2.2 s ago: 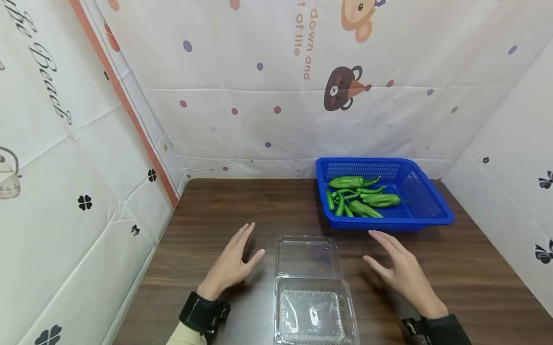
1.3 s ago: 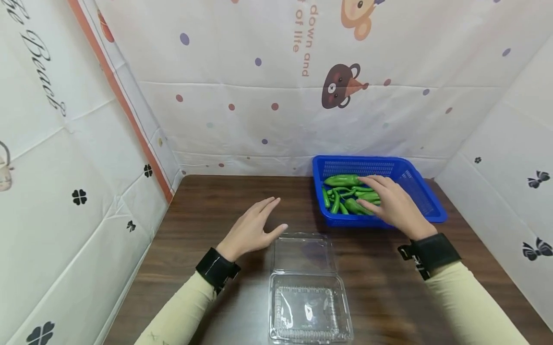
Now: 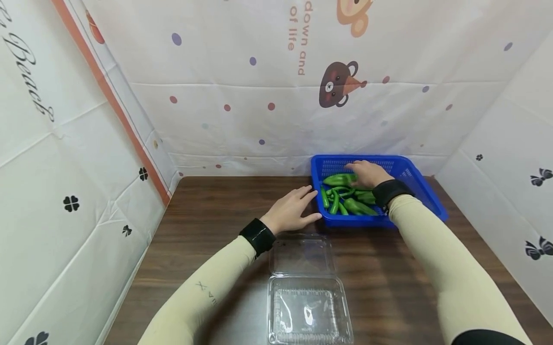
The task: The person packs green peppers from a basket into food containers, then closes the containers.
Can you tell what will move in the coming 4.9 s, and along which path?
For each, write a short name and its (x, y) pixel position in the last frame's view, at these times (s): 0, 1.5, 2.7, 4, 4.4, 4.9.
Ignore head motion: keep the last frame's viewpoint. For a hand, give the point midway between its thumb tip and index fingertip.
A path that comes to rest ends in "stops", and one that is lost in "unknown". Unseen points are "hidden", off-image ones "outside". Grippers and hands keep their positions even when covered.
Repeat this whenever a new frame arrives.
large green pepper: (340, 179) (338, 180) (337, 180) (349, 174) (348, 181) (345, 193)
left hand: (321, 205) (326, 208) (326, 208) (318, 211) (304, 224) (289, 244)
right hand: (350, 178) (348, 181) (348, 181) (359, 177) (360, 185) (357, 197)

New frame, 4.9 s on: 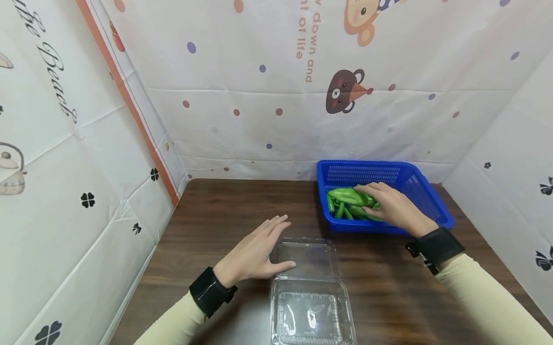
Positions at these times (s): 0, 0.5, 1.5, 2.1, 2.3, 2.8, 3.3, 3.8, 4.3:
large green pepper: (350, 196) (345, 208) (338, 226) (331, 239) (329, 244) (324, 257) (321, 267) (315, 278) (309, 287)
left hand: (294, 245) (288, 258) (285, 287) (284, 299) (284, 302) (281, 308) stops
right hand: (362, 202) (357, 213) (350, 230) (344, 244) (340, 249) (335, 261) (333, 272) (328, 282) (321, 290)

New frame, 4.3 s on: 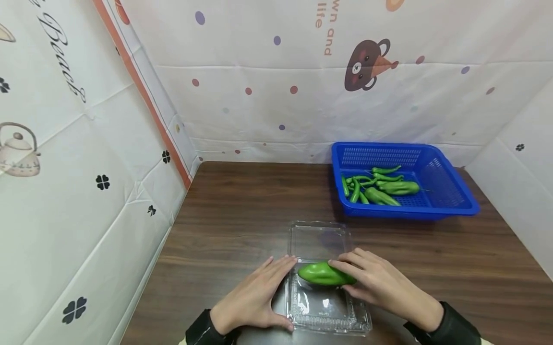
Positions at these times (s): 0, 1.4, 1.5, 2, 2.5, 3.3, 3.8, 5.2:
large green pepper: (326, 274) (319, 282) stops
left hand: (297, 298) (299, 295) (299, 294) (299, 293) (299, 293) (300, 294) (299, 294) (332, 239)
right hand: (339, 278) (331, 290) (331, 288) (330, 288) (330, 289) (329, 289) (329, 288) (359, 213)

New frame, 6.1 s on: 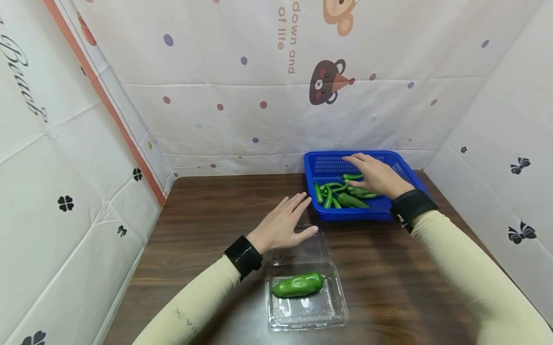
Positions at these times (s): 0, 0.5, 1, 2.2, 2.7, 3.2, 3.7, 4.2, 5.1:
right hand: (349, 172) (353, 168) (357, 171) (355, 179) stops

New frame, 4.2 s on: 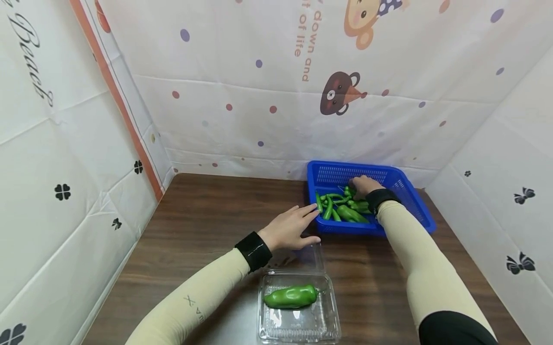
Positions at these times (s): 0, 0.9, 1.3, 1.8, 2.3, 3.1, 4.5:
pair of slim green peppers: (353, 192) (355, 190) (358, 188) (361, 182) (363, 190) (360, 198) (357, 207)
right hand: (355, 194) (357, 193) (360, 190) (362, 187) (364, 194) (361, 202) (356, 211)

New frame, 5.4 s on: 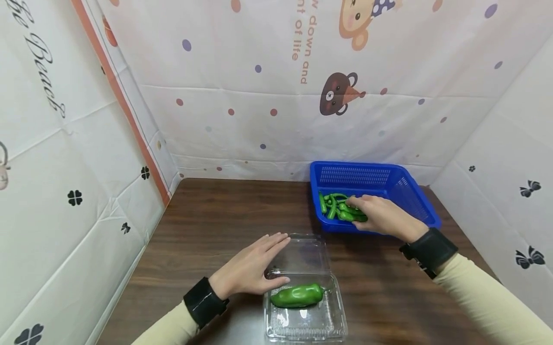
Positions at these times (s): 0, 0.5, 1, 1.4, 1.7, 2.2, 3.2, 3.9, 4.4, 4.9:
pair of slim green peppers: (353, 213) (351, 219) (347, 224) (345, 229) (343, 234) (342, 244) (334, 261) (326, 275) (314, 286) (302, 303)
left hand: (291, 261) (289, 272) (287, 283) (284, 290) (283, 299) (281, 305) stops
right hand: (353, 217) (350, 224) (347, 229) (344, 233) (343, 239) (342, 249) (333, 266) (324, 280) (312, 292) (298, 308)

